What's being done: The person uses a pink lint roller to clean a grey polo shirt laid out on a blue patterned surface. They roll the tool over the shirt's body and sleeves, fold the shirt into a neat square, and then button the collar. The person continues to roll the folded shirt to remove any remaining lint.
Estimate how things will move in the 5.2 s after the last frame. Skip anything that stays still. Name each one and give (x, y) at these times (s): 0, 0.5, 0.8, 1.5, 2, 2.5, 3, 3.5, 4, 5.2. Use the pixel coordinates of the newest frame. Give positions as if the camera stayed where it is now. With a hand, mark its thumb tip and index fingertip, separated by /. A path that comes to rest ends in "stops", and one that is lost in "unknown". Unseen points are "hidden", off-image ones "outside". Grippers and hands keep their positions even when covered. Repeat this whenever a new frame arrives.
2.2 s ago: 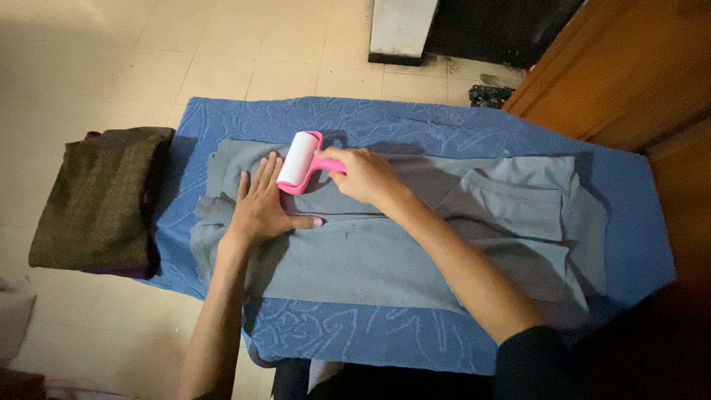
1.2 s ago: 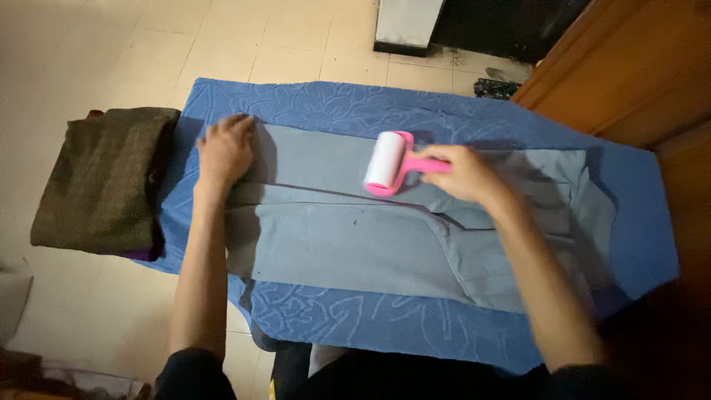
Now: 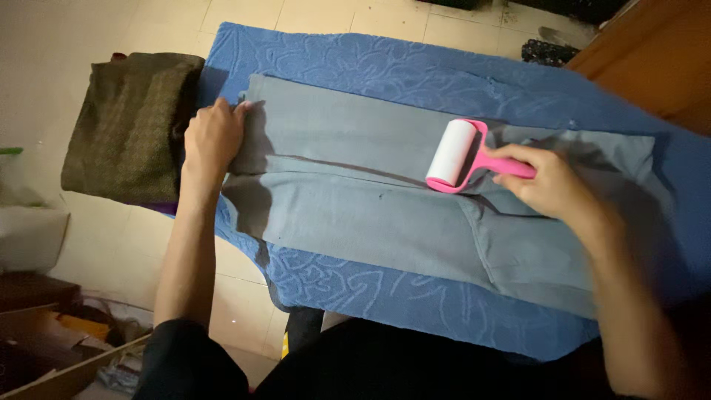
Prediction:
pink lint roller: (472, 159) (298, 116) (296, 119) (574, 198) (581, 188) (710, 202) (687, 203) stops
grey polo shirt: (439, 200) (436, 194) (452, 198) (424, 197) (435, 196) (439, 191) (435, 191) (437, 191) (434, 189) (456, 190)
left hand: (247, 103)/(226, 116) (229, 146)/(218, 151) (230, 144)/(221, 146) (459, 167)/(473, 130) (469, 194)/(483, 188) (504, 177)/(505, 156) (502, 178)/(505, 151) (513, 180)/(509, 144) (512, 181)/(542, 149) (471, 193)/(480, 155)
right hand: (493, 182)/(488, 152) (330, 128)/(313, 105) (327, 129)/(308, 109) (588, 225)/(602, 197) (593, 218)/(604, 188) (697, 230)/outside (585, 210)/(601, 211) (605, 206)/(626, 189) (587, 159)/(606, 150) (509, 197)/(537, 157)

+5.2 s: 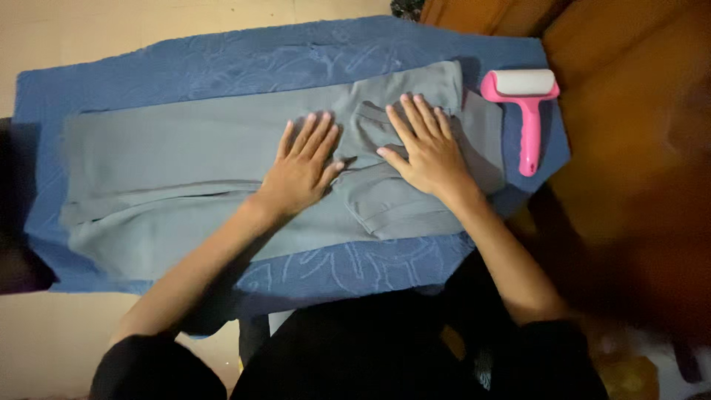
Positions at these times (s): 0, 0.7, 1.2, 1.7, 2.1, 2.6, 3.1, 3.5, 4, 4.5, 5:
grey polo shirt: (291, 172) (291, 172) (286, 173) (259, 188) (338, 170) (349, 169) (354, 169) (359, 159) (309, 163) (317, 167) (363, 169)
left hand: (342, 162)/(337, 122) (139, 263)/(150, 273) (147, 249)/(154, 254) (66, 249)/(77, 221) (220, 173)/(227, 163) (330, 271)/(312, 264) (241, 201)/(231, 207) (243, 145)/(221, 168) (158, 140)/(148, 156) (242, 96)/(234, 103) (426, 123)/(416, 127)
right hand: (381, 153)/(391, 106) (295, 218)/(256, 203) (229, 208)/(207, 173) (235, 198)/(230, 149) (248, 193)/(252, 143) (283, 238)/(279, 200) (341, 271)/(339, 256) (352, 174)/(366, 128) (326, 194)/(329, 142) (336, 166)/(325, 131) (417, 159)/(402, 148)

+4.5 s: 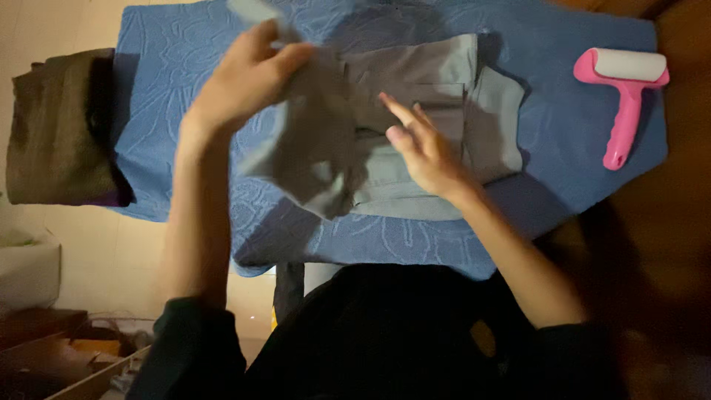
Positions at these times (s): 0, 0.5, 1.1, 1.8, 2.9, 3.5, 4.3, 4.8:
pink lint roller: (628, 89) (628, 89) (628, 89) (628, 89) (628, 89) (612, 88) (444, 98) (451, 118)
grey polo shirt: (372, 128) (416, 141) (435, 145) (432, 148) (439, 144) (433, 142) stops
left hand: (307, 47)/(298, 55) (495, 98)/(482, 102) (406, 83)/(412, 47) (403, 86)/(409, 48) (452, 94)/(442, 55) (387, 224)/(400, 212) (396, 224)/(380, 123) (397, 224)/(375, 125)
right hand: (390, 132)/(383, 96) (477, 136)/(461, 124) (481, 208)/(484, 171) (436, 240)/(429, 240) (526, 164)/(535, 154) (592, 120)/(627, 90) (439, 135)/(438, 98) (453, 153)/(451, 119)

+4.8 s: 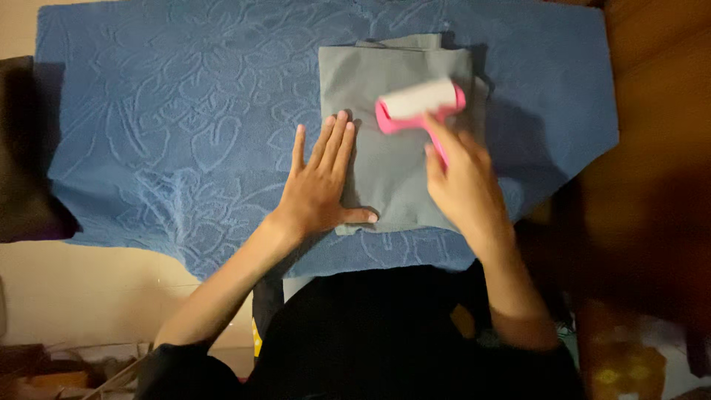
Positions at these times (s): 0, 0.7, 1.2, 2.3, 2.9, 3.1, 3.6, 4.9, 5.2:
pink lint roller: (424, 114) (481, 227) (445, 55) (416, 160) (455, 186) (453, 112) (459, 141) (343, 98) (390, 89)
grey polo shirt: (398, 142) (398, 142) (398, 142) (406, 126) (405, 143) (405, 143) (405, 143) (402, 145) (399, 148)
left hand: (375, 224)/(346, 122) (429, 128)/(432, 85) (379, 175)/(371, 123) (374, 253)/(391, 219) (375, 245)/(376, 190) (377, 244)/(376, 190) (377, 243)/(373, 188) (320, 214)/(309, 190) (321, 213)/(315, 193)
right hand: (429, 149)/(426, 114) (474, 260)/(480, 230) (443, 84)/(446, 47) (425, 202)/(421, 165) (458, 231)/(459, 198) (450, 149)/(456, 113) (455, 184)/(460, 147) (363, 128)/(345, 92) (411, 119)/(397, 86)

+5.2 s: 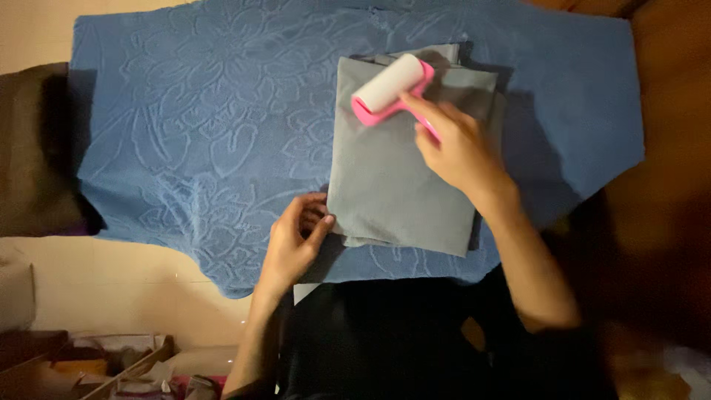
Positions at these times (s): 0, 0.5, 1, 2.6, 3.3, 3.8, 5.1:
pink lint roller: (400, 99) (475, 157) (400, 71) (506, 151) (527, 109) (498, 87) (501, 87)
grey polo shirt: (408, 156) (412, 158) (408, 162) (337, 56) (381, 134) (374, 131) (359, 158)
left hand: (331, 219)/(325, 199) (345, 215)/(331, 188) (345, 214)/(330, 189) (339, 11)/outside (341, 142)/(313, 118) (310, 128)/(290, 123) (282, 213)/(253, 185)
right hand: (419, 127)/(406, 96) (494, 185)/(485, 153) (415, 98)/(403, 68) (498, 181)/(509, 146) (515, 151)/(546, 117) (474, 108)/(508, 85) (440, 183)/(459, 176)

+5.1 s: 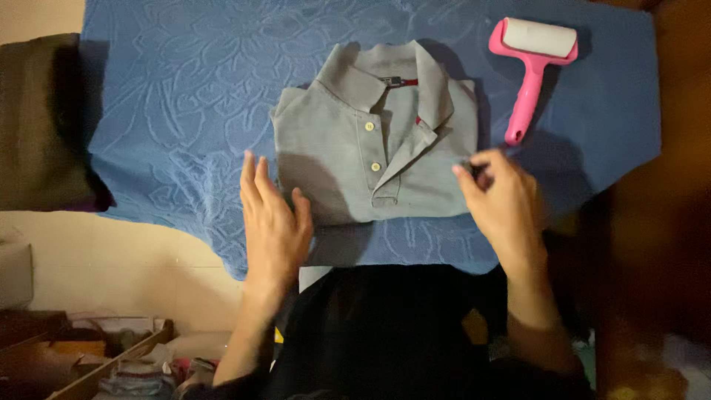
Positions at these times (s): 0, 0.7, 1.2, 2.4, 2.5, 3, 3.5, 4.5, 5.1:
left hand: (297, 191)/(270, 160) (396, 162)/(387, 153) (374, 165)/(373, 148) (369, 190)/(374, 175) (370, 187)/(374, 175) (375, 183)/(370, 178) (375, 174)/(370, 174) (368, 179)/(368, 176) (370, 178)/(368, 178)
right hand: (456, 170)/(475, 163) (428, 69)/(444, 74) (414, 52)/(408, 71) (378, 182)/(398, 173) (379, 183)/(398, 173) (389, 173)/(398, 169) (395, 178)/(399, 177) (383, 182)/(385, 174) (385, 189)/(388, 185)

